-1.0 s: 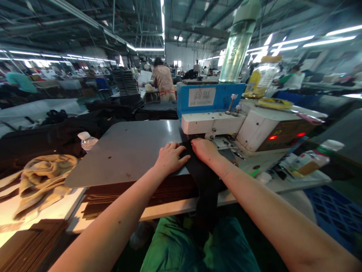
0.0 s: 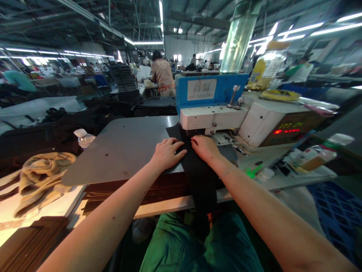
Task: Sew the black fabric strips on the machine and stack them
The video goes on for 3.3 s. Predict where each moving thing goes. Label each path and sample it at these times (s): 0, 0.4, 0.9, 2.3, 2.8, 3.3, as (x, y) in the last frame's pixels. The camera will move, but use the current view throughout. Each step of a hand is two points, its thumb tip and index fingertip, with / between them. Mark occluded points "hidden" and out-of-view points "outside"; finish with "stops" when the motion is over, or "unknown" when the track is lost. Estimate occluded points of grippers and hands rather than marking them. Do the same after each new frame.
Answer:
black fabric strip: (200, 172) (199, 168) (195, 161) (184, 142) (179, 133) (168, 126)
left hand: (186, 150)/(184, 144) (186, 151)/(184, 144) (186, 151)/(185, 144) (188, 152)/(183, 142) (180, 145)/(181, 139) (168, 137)/(172, 133)

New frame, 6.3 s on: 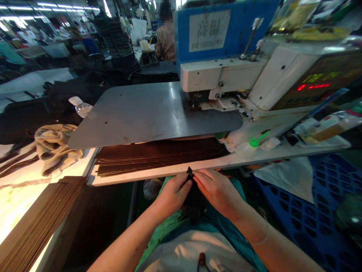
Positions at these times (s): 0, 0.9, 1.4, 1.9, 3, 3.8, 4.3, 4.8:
black fabric strip: (193, 196) (195, 199) (190, 201) (150, 194) (169, 151) stops
black fabric strip: hidden hidden hidden outside outside (70, 240) (140, 180) (185, 137)
left hand: (192, 181)/(196, 185) (189, 193)/(192, 194) (170, 193)/(178, 193) (14, 188)/(16, 183) (36, 213)/(30, 220) unknown
right hand: (198, 179)/(192, 177) (198, 188)/(190, 183) (200, 211)/(197, 209) (217, 196)/(216, 201) unknown

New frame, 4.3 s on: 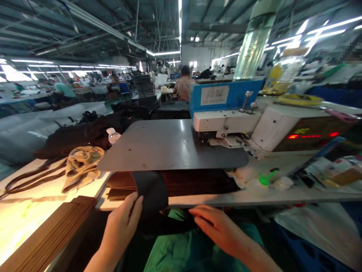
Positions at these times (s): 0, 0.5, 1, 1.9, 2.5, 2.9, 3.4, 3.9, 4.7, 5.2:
black fabric strip: (154, 208) (200, 172) (219, 183) (214, 177) (213, 176) (213, 175) (210, 171) (208, 167) (207, 161) (204, 157)
left hand: (141, 202)/(141, 199) (208, 228)/(220, 200) (195, 160)/(195, 154) (195, 153)/(197, 149) (197, 153)/(196, 147) stops
right hand: (200, 221)/(189, 212) (214, 175)/(203, 178) (206, 154)/(204, 152) (205, 145)/(202, 144) stops

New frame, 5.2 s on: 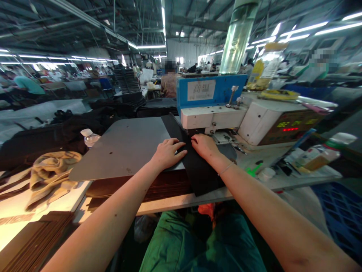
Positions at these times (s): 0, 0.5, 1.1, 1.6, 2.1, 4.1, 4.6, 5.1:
black fabric strip: (192, 156) (193, 156) (185, 143) (180, 132) (171, 125) (131, 209) (144, 191) (141, 191)
left hand: (186, 151)/(185, 144) (186, 151)/(185, 144) (186, 151)/(185, 144) (182, 148)/(184, 142) (173, 138)/(177, 134) unknown
right hand: (192, 140)/(191, 140) (193, 140)/(192, 140) (193, 140)/(191, 140) (193, 140)/(192, 141) (193, 139)/(192, 141) (218, 182)/(216, 180) (215, 168)/(214, 167) (210, 179)/(209, 170)

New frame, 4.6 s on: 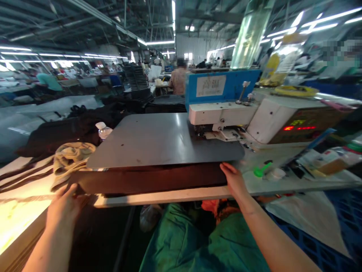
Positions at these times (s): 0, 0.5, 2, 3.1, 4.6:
black fabric strip: hidden outside (209, 183) (211, 175) (205, 164)
right hand: (222, 164)/(220, 164) (216, 175)/(215, 167) (197, 147)/(195, 146) (201, 138)/(198, 139) (200, 136)/(198, 136)

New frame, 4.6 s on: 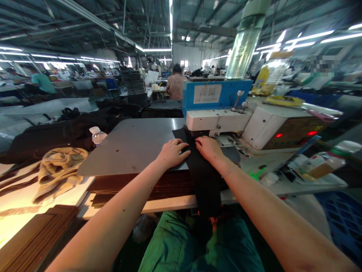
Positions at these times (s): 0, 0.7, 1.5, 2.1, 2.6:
black fabric strip: (203, 171) (200, 165) (198, 160) (193, 152) (187, 140)

